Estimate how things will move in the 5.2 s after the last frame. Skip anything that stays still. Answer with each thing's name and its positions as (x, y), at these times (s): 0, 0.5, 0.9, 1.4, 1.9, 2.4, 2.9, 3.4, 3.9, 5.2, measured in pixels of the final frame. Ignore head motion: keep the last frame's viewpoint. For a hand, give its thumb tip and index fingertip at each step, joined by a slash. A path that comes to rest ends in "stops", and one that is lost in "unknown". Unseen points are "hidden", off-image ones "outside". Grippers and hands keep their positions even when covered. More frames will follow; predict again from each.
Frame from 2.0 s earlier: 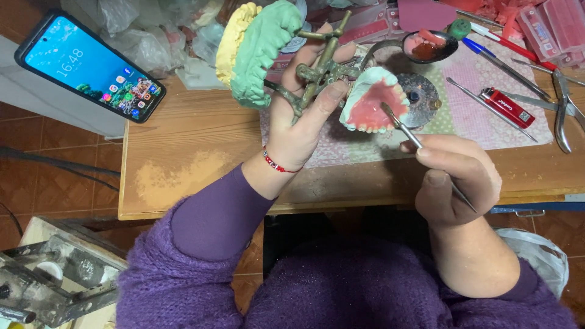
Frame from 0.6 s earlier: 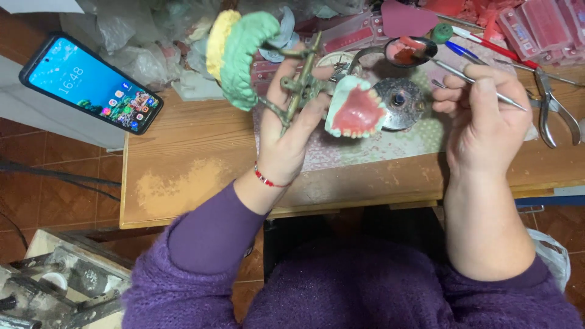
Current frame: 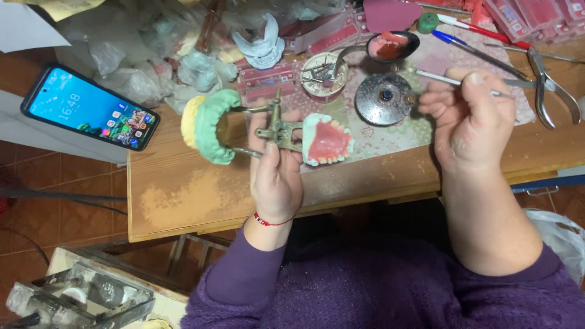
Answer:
metal wax knife with dark blade and pointed end: (457, 83) (425, 137) (389, 158) (397, 156) (397, 159) (442, 109) stops
left hand: (273, 140)/(269, 103) (274, 150)/(253, 110) (270, 152)/(252, 106) (267, 149)/(251, 108) (266, 148)/(249, 106) (271, 144)/(254, 104) (272, 143)/(255, 104) (273, 143)/(259, 105) stops
right hand: (473, 76)/(456, 71) (443, 134)/(428, 136) (404, 163)/(388, 159) (412, 162)/(397, 158) (413, 164)/(397, 161) (453, 99)/(437, 99) (457, 101)/(441, 99) stops

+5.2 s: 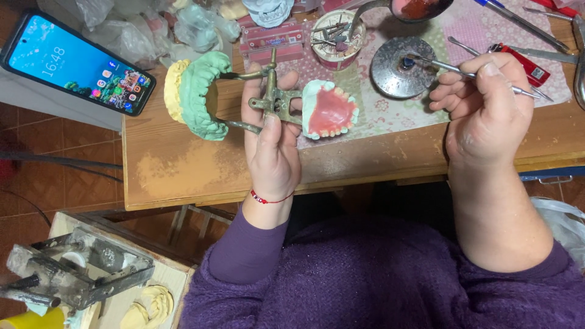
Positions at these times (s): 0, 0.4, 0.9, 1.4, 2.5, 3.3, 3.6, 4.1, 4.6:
metal wax knife with dark blade and pointed end: (476, 77) (477, 75) (425, 128) (419, 132) (501, 28) (422, 130) (428, 128) (428, 130) (433, 136)
right hand: (492, 67)/(474, 65) (493, 67)/(477, 63) (436, 138)/(412, 128) (428, 138)/(409, 136) (523, 18)/(502, 14) (429, 134)/(411, 129) (437, 132)/(417, 128) (435, 134)/(418, 131) (429, 137)/(419, 138)

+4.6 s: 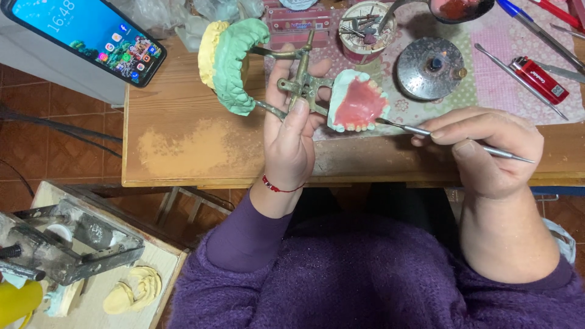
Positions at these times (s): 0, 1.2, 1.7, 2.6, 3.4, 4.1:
metal wax knife with dark blade and pointed end: (455, 141) (451, 144) (450, 149) (514, 63) stops
left hand: (304, 101)/(292, 54) (305, 98)/(289, 50) (305, 99)/(288, 49) (302, 96)/(282, 46) stops
right hand: (451, 141)/(442, 142) (444, 147)/(434, 142) (439, 154)/(427, 146) (535, 50)/(509, 55) stops

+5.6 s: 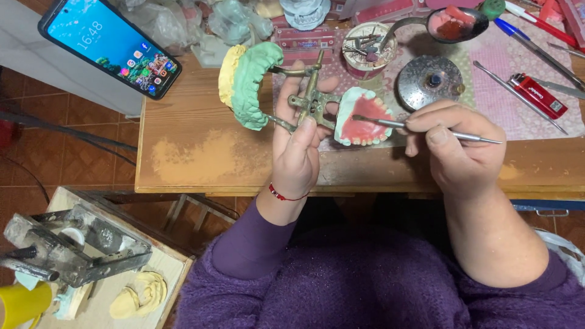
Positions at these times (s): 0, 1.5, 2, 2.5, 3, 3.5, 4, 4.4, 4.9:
metal wax knife with dark blade and pointed end: (427, 130) (479, 127) (533, 55) (425, 133) (425, 145) (412, 157) (417, 163) (512, 105) (562, 69)
left hand: (312, 119)/(299, 71) (311, 117)/(300, 71) (310, 115)/(300, 70) (310, 116)/(299, 71) (308, 117)/(296, 68) (302, 117)/(290, 68) (302, 116)/(289, 65) (310, 111)/(295, 59) (309, 111)/(297, 56)
right hand: (433, 132)/(418, 126) (479, 121)/(468, 124) (550, 46)/(530, 43) (429, 134)/(417, 130) (425, 148)/(414, 140) (409, 161)/(393, 151) (412, 167)/(393, 158) (508, 103)/(498, 98) (540, 68)/(527, 62)

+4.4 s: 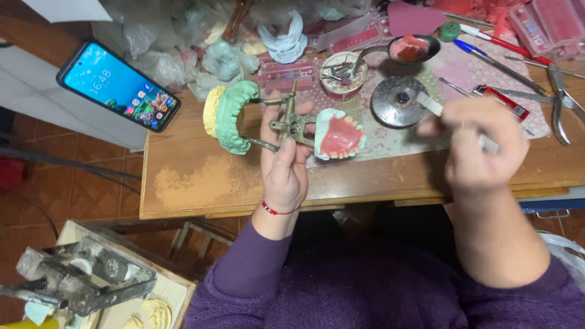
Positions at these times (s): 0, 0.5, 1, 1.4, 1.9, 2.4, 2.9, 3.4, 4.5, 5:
metal dental articulator with plaster casts and wax denture: (291, 124) (292, 125) (287, 127) (301, 156) (329, 198) (356, 191) (357, 204) (383, 205) (421, 205) (403, 184)
metal wax knife with dark blade and pointed end: (454, 122) (485, 90) (483, 122) (465, 127) stops
left hand: (292, 138)/(277, 95) (290, 138)/(279, 92) (271, 138)/(277, 103) (319, 188)/(276, 121) (364, 186)/(308, 205) (277, 188)/(266, 120) (349, 177)/(349, 150) (367, 166)/(378, 167) (406, 226)/(415, 172) (382, 216)/(393, 149)
right hand: (459, 120)/(449, 117) (482, 89)/(470, 85) (485, 132)/(483, 115) (475, 145)/(468, 137) outside/(351, 236) (402, 313)/(384, 219) (375, 262)/(371, 198) (414, 240)/(382, 194) (448, 270)/(418, 182) outside

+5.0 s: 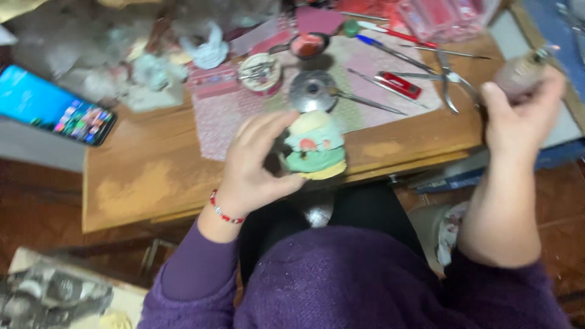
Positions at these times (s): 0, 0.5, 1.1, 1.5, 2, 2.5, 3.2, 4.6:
metal dental articulator with plaster casts and wax denture: (313, 146) (303, 146) (304, 149) (286, 150) (279, 145) (273, 145) (277, 142) (277, 142)
thin double-ended steel carving tool: (388, 89) (388, 89) (388, 89) (388, 89) (388, 89) (389, 88) (264, 144) (251, 152)
translucent plastic alcohol torch bottle: (519, 78) (359, 162) (403, 142) (541, 81) (525, 85) hidden hidden hidden
left hand: (302, 178)/(296, 115) (289, 175)/(287, 115) (294, 179)/(285, 120) (289, 182)/(270, 122) (292, 176)/(259, 120) (283, 178)/(251, 122) (288, 173)/(254, 120) (293, 175)/(255, 117)
right hand: (492, 89)/(529, 69) (353, 192)/(354, 141) (396, 168)/(399, 128) (521, 91)/(548, 66) (422, 104)/(423, 102) (430, 103)/(424, 80) (309, 145)/(324, 140) (306, 151)/(323, 147)

